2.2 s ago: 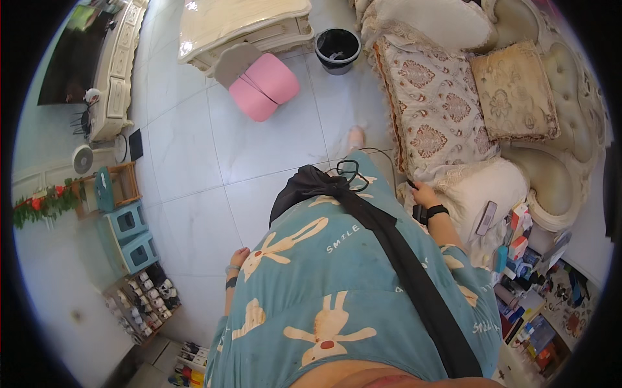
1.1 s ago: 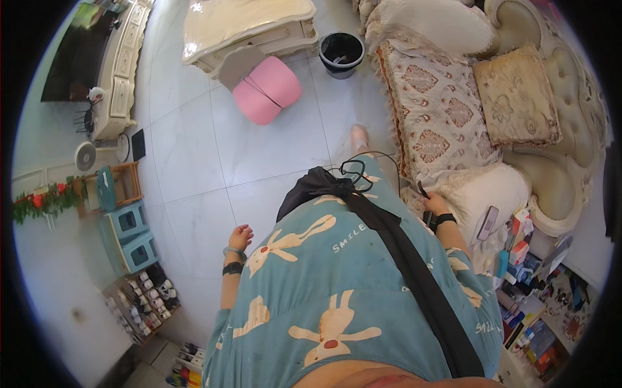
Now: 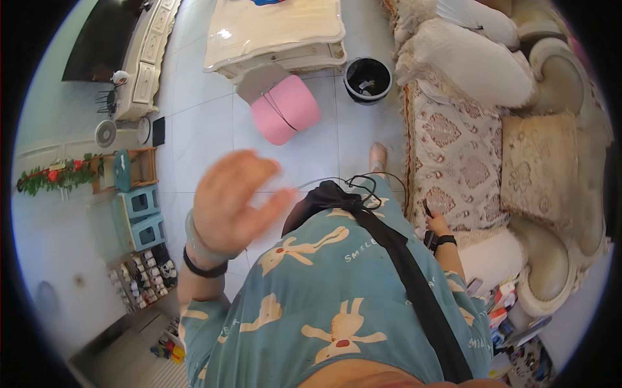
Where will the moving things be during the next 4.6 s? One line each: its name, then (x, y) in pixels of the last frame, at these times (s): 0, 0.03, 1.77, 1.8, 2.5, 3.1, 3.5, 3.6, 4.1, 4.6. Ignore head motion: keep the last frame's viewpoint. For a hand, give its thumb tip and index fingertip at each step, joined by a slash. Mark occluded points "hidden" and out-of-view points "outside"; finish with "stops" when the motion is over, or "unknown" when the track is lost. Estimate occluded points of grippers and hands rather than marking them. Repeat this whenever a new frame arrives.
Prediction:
small flat black tool: (428, 209) (427, 202) (424, 125) (423, 122) (413, 61) (394, 50) (398, 56) (395, 51) (382, 30) (379, 18)
left hand: (277, 197)/(290, 190) (304, 207)/(334, 206) (236, 138)/(231, 113) (239, 137)/(235, 112) (296, 107)/(288, 90) (294, 154)/(278, 145) (302, 161)/(286, 152) (306, 168)/(289, 160) (323, 95)/(305, 89) (352, 76)/(332, 76)
right hand: (427, 217)/(426, 214) (427, 212)/(426, 209) (428, 134)/(426, 130) (427, 128)/(424, 124) (421, 63)/(423, 67) (403, 51)/(404, 53) (406, 54)/(407, 57) (398, 49)/(400, 52) (389, 28)/(391, 32) (387, 15)/(389, 18)

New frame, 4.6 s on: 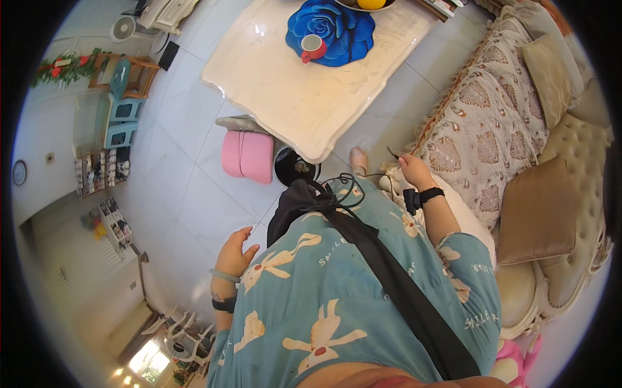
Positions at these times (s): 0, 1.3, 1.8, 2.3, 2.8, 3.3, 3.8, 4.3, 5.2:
small flat black tool: (394, 154) (335, 152) (310, 125) (254, 156) (267, 140) (235, 87) (213, 151) (288, 141) (262, 137)
left hand: (257, 249)/(251, 231) (290, 301)/(282, 296) (288, 296)/(284, 293) (341, 300)/(342, 300) (328, 308)/(328, 307) (336, 284)/(332, 284) (386, 248)/(385, 249) (316, 302)/(316, 301) (237, 279)/(237, 278)
right hand: (401, 161)/(403, 162) (340, 152)/(347, 152) (313, 126)/(320, 122) (254, 153)/(261, 149) (269, 138)/(275, 133) (233, 84)/(240, 79) (213, 148)/(218, 142) (286, 143)/(293, 136) (260, 137)/(269, 134)

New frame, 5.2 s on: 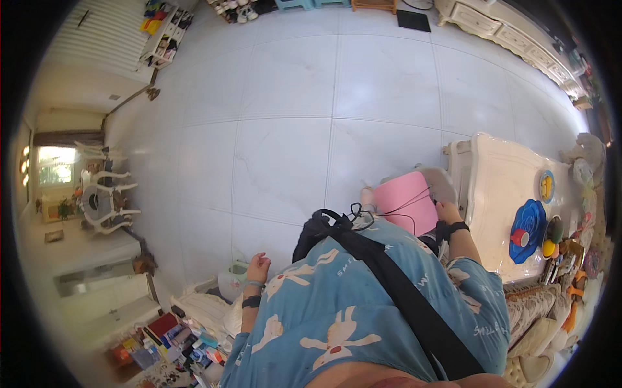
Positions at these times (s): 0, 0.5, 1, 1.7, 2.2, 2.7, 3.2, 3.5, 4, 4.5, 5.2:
small flat black tool: (434, 202) (439, 209) (424, 208) (447, 189) (461, 177) (466, 143) (475, 122) (479, 112) (467, 69) (447, 37) (415, 1)
left hand: (268, 263)/(264, 258) (252, 238)/(250, 234) (257, 145)/(256, 140) (275, 136)/(272, 133) (307, 102)/(303, 100) (312, 82)/(307, 82) (313, 82)/(306, 84) (331, 75)/(324, 76) (334, 86)/(326, 91) (320, 65)/(313, 70) (346, 74)/(341, 80)
right hand: (436, 204)/(438, 206) (440, 213)/(438, 213) (423, 215)/(420, 216) (439, 201)/(436, 207) (462, 178)/(459, 182) (469, 147)/(466, 150) (463, 167)/(461, 172) (482, 114)/(481, 118) (472, 68)/(471, 72) (452, 38)/(451, 42) (417, 1)/(419, 4)

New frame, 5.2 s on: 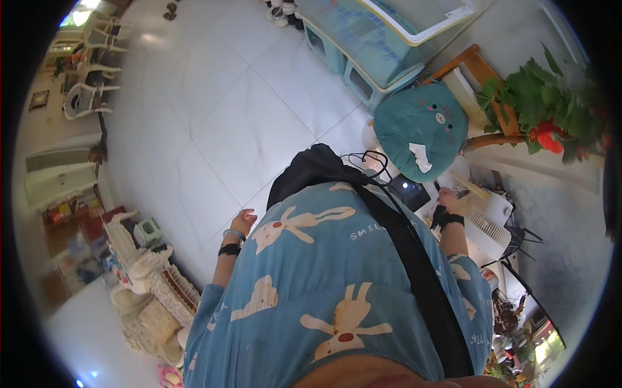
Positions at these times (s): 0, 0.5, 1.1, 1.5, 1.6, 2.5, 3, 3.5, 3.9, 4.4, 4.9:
small flat black tool: (437, 186) (433, 213) (421, 188) (426, 213) (430, 211) (429, 123) (426, 59) (441, 55) (439, 57) (436, 55) (441, 58)
left hand: (252, 218)/(250, 213) (248, 224)/(246, 221) (230, 226)/(230, 223) (226, 203)/(227, 201) (227, 211)/(228, 208) (238, 152)/(237, 149) (236, 192)/(235, 190) (212, 169)/(214, 168) (210, 152)/(210, 150) (211, 169)/(210, 169) (211, 175)/(213, 172)
right hand: (437, 190)/(436, 191) (434, 221)/(434, 221) (422, 197)/(421, 198) (426, 217)/(424, 218) (430, 213)/(428, 214) (430, 130)/(434, 124) (427, 64)/(430, 57) (439, 59)/(443, 54) stops

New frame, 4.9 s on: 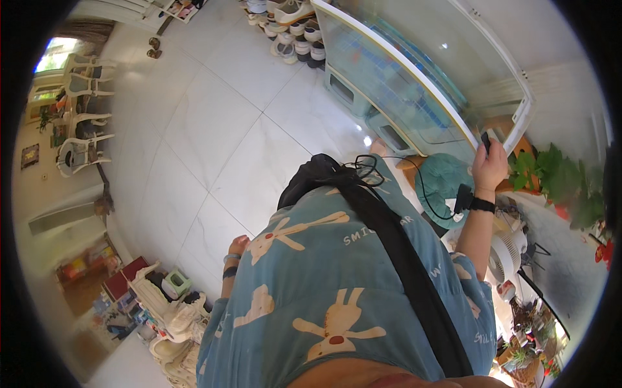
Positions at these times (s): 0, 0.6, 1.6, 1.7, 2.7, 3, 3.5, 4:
small flat black tool: (486, 142) (485, 156) (469, 84) (469, 86) (469, 85) (475, 91) (482, 76) outside
right hand: (484, 146)/(489, 140) (483, 160)/(487, 154) (457, 93)/(461, 99) (460, 95)/(463, 101) (461, 93)/(464, 101) (467, 100)/(469, 108) (466, 71)/(476, 79) outside

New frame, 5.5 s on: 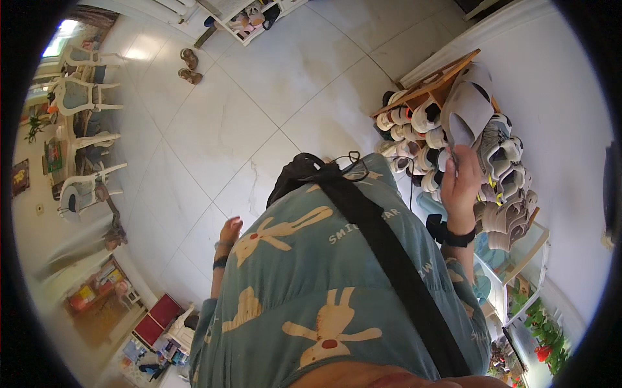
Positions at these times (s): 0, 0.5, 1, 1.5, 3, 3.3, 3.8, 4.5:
small flat black tool: (455, 160) (437, 153) (437, 156) (432, 163) (395, 27) (366, 9) outside outside
left hand: (242, 223)/(240, 217) (247, 245)/(245, 242) (241, 227)/(238, 224) (246, 223)/(243, 220) (243, 165)/(240, 165) (234, 167)/(232, 170) (229, 188)/(228, 190) (213, 152)/(214, 156)
right hand: (456, 162)/(458, 154) (439, 154)/(441, 148) (437, 162)/(440, 157) (433, 170)/(436, 165) (395, 33)/(390, 34) (365, 16)/(361, 18) outside outside

